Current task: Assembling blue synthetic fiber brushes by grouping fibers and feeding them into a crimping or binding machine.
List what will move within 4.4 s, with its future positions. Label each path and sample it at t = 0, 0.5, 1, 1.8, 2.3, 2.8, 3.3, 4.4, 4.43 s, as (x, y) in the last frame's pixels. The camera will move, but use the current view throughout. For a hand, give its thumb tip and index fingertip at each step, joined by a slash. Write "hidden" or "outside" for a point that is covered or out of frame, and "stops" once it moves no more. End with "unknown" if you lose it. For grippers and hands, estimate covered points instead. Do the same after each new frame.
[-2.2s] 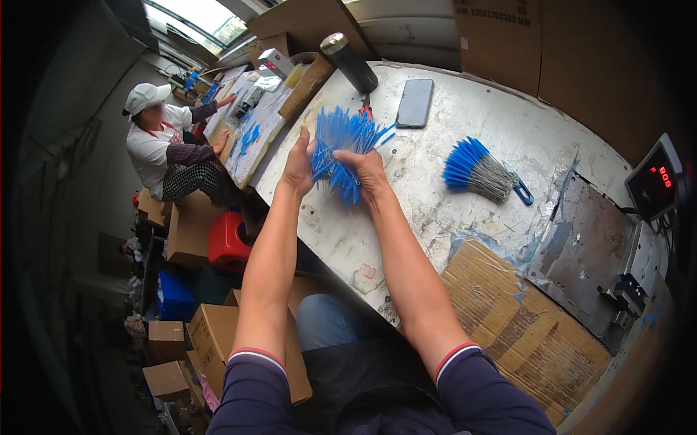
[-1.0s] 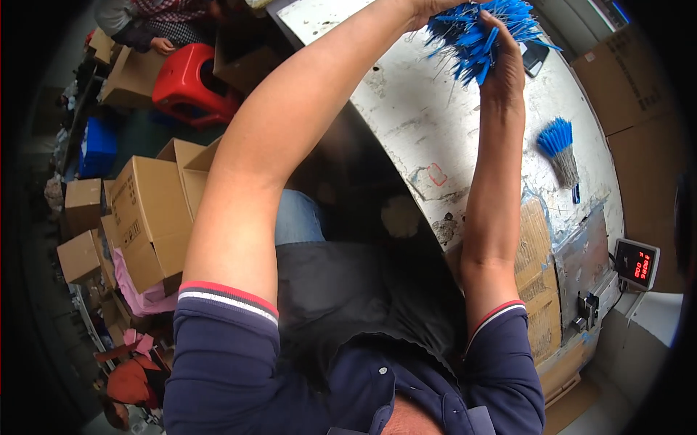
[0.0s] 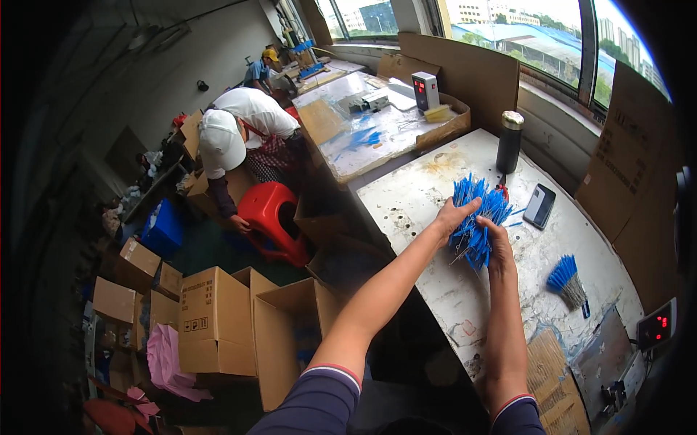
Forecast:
large loose bundle of blue-tipped wire brushes: (477, 220) (478, 217) (477, 218) (476, 217) (474, 201) (474, 205) (503, 175) (378, 256) (372, 261)
left hand: (481, 195)/(477, 196) (484, 200)/(474, 198) (482, 200)/(476, 199) (482, 200)/(476, 197) (474, 184)/(472, 184) (473, 185)/(467, 183) (501, 155)/(486, 153) (370, 214)/(384, 215) (361, 223)/(375, 223)
right hand: (479, 216)/(476, 209) (479, 219)/(475, 213) (479, 219)/(474, 212) (480, 217)/(474, 210) (476, 203)/(472, 201) (476, 206)/(474, 197) (504, 177)/(500, 171) (379, 237)/(377, 229) (368, 246)/(367, 237)

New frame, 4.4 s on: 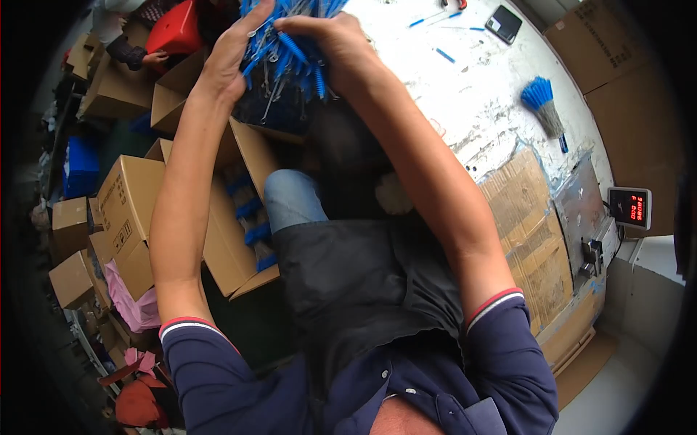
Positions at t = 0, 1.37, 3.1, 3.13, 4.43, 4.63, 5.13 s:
large loose bundle of blue-tipped wire brushes: (289, 49) (357, 139) hidden hidden hidden hidden hidden
single blue-tipped wire brush: (441, 53) (441, 53) (426, 48) (429, 50) hidden hidden hidden
single blue-tipped wire brush: (421, 21) (421, 21) (401, 26) (403, 25) hidden hidden hidden
left hand: (267, 2)/(288, 7) (368, 116)/(366, 109) (399, 44)/(397, 35) (406, 35)/(402, 24) (429, 23)/(426, 19) (436, 32)/(431, 26) (442, 24)/(438, 21)
right hand: (281, 24)/(279, 17) (363, 126)/(363, 125) (439, 62)/(444, 59) (436, 61)/(442, 59) (500, 49)/(494, 48) (496, 46)/(494, 41) (480, 48)/(477, 43)

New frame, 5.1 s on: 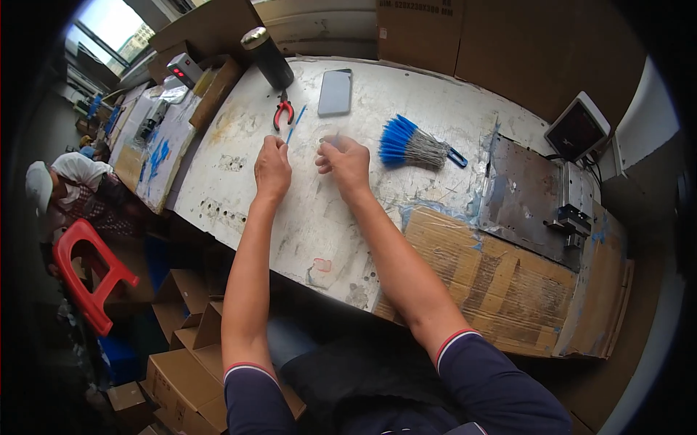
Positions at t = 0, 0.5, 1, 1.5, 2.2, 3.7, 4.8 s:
neat bundle of blue-tipped wire brushes: (412, 146) (412, 146) (412, 146) (412, 146) (412, 146) (412, 146) (403, 133)
single blue-tipped wire brush: (297, 120) (340, 132) (303, 146) (312, 133) hidden hidden hidden
single blue-tipped wire brush: (286, 141) (286, 141) (293, 150) (313, 133) hidden hidden hidden
left hand: (285, 147)/(282, 148) (308, 172)/(308, 163) (299, 158)/(300, 155) (266, 166)/(261, 166) (276, 167)/(262, 148) (343, 188)/(344, 179) (306, 223)/(300, 219)
right hand: (321, 145)/(321, 138) (331, 133)/(326, 130) (304, 156)/(297, 157) (310, 146)/(304, 148) (290, 162)/(287, 160) (361, 215)/(352, 210) (416, 151)/(421, 133)

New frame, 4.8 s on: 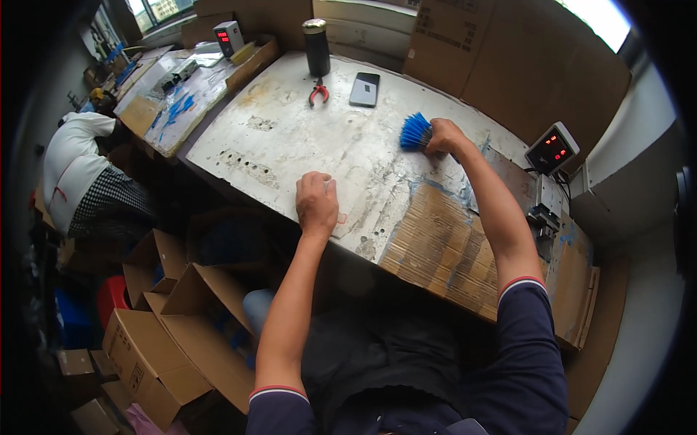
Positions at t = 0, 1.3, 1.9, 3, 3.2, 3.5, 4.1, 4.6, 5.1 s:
neat bundle of blue-tipped wire brushes: (421, 134) (449, 104) (461, 124) (460, 134) (436, 139) (437, 136) (452, 137) (509, 193) (508, 192)
left hand: (332, 183)/(328, 178) (341, 181)/(341, 174) (337, 186)/(332, 182) (346, 181)/(342, 175) (337, 185)/(332, 180) (330, 279)/(326, 277) (344, 307)/(341, 304) (341, 315)/(339, 309) (330, 317)/(327, 310)
right hand: (429, 150)/(434, 139) (444, 117)/(445, 119) (457, 135)/(460, 129) (444, 140)/(444, 132) (426, 143)/(424, 136) (425, 148)/(425, 142) (431, 142)/(432, 140) (490, 193)/(489, 187) (486, 192)/(490, 189)

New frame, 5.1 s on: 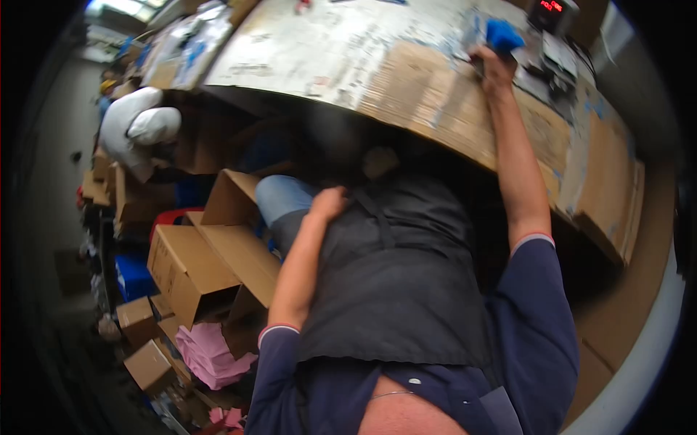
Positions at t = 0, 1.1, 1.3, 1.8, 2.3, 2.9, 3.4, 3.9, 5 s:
neat bundle of blue-tipped wire brushes: (499, 43) (512, 55) (511, 59) (514, 51) (525, 52) (498, 51) (507, 45) (500, 59) (499, 52)
left hand: (346, 200)/(345, 193) (382, 205)/(384, 191) (397, 206)/(396, 195) (400, 195)/(403, 190) (407, 205)/(407, 196) (415, 213)/(416, 202) (415, 212)/(420, 207) (413, 220)/(415, 209) (476, 36)/(478, 40)
right hand: (478, 49)/(483, 47) (488, 62)/(492, 57) (490, 62)/(492, 60) (497, 61)/(499, 59) (515, 61)/(522, 63) (484, 62)/(486, 62) (492, 59)/(493, 58) (485, 60)/(489, 55) (481, 52)/(483, 49)

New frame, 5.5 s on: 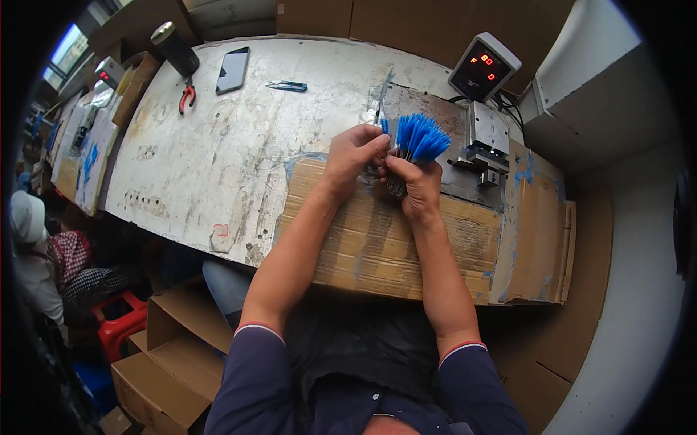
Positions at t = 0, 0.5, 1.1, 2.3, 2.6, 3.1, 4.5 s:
neat bundle of blue-tipped wire brushes: (415, 149) (418, 149) (433, 145) (496, 196) (499, 200) (502, 192) (497, 201)
single blue-tipped wire brush: (384, 130) (391, 132) (366, 116) (351, 138) (365, 146) (364, 145) (466, 151)
left hand: (385, 138)/(385, 139) (393, 137)/(391, 138) (374, 123)/(373, 123) (353, 117)/(356, 126) (365, 125)/(367, 133) (364, 124)/(366, 132) (442, 155)/(440, 153)
right hand: (391, 158)/(391, 152) (400, 156)/(397, 152) (406, 151)/(411, 143) (474, 192)/(480, 191) (477, 197)/(483, 197) (478, 188)/(486, 190) (479, 200)/(482, 201)

